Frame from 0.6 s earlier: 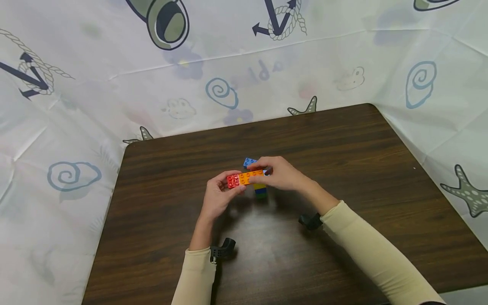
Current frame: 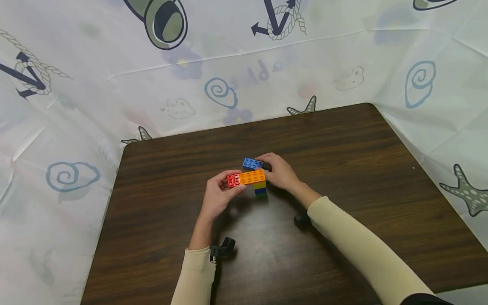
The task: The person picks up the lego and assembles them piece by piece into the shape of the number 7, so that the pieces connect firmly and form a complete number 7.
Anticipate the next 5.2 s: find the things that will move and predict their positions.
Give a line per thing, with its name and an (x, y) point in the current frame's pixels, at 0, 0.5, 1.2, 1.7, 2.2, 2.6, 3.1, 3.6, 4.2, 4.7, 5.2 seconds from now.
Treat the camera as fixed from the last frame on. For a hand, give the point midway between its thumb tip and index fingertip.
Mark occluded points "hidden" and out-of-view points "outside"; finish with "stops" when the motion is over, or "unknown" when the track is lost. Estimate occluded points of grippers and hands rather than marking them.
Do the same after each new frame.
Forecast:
long blue lego brick: (252, 164) (253, 165) (256, 153) (240, 169) (239, 175) stops
left hand: (237, 179) (237, 179) (237, 179) (237, 179) (237, 181) (237, 180) (237, 179) (228, 169) (227, 170) (227, 171) (232, 170)
right hand: (251, 165) (249, 170) (252, 155) (237, 170) (235, 177) (233, 170) stops

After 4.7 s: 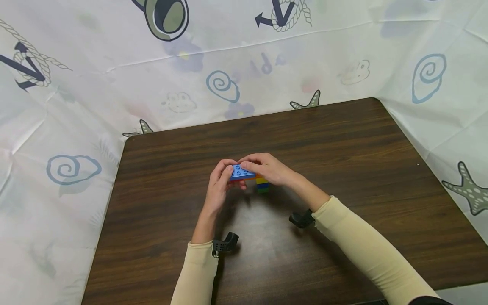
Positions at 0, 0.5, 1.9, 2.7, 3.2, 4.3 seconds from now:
right hand: (234, 165) (236, 166) (236, 165) (234, 162) (237, 165) (265, 174)

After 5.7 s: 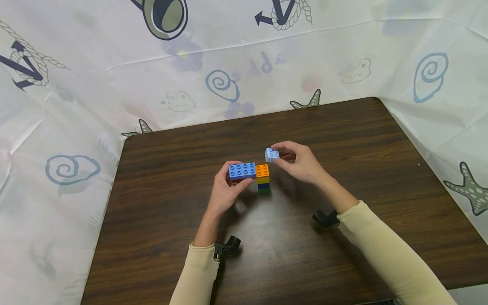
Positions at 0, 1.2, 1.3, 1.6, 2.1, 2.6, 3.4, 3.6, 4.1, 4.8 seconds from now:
small pale blue lego brick: (272, 154) (262, 166) stops
right hand: (266, 156) (256, 169) (257, 169) (257, 168) (257, 170) (257, 171) (257, 164) (258, 167) stops

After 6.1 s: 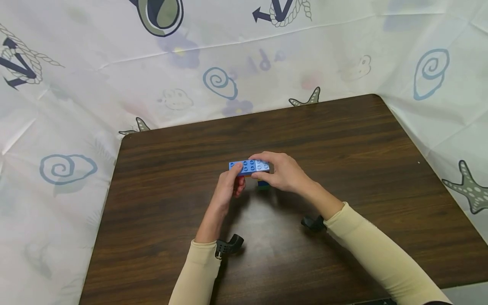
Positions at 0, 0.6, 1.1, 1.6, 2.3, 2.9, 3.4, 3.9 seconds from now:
long blue lego brick: (243, 167) (247, 169) (245, 166) (245, 165) (248, 163) (250, 161) (252, 163) (253, 166)
red lego piece: hidden (241, 179) (243, 177) (241, 176) (243, 172) (245, 169) (247, 170) (248, 172)
orange, yellow, blue and green lego stack: (263, 184) (265, 180) (265, 179) (265, 180) (270, 185) (272, 185) stops
right hand: (245, 168) (255, 166) (262, 166) (263, 166) (265, 163) (266, 163) (267, 166) (268, 169)

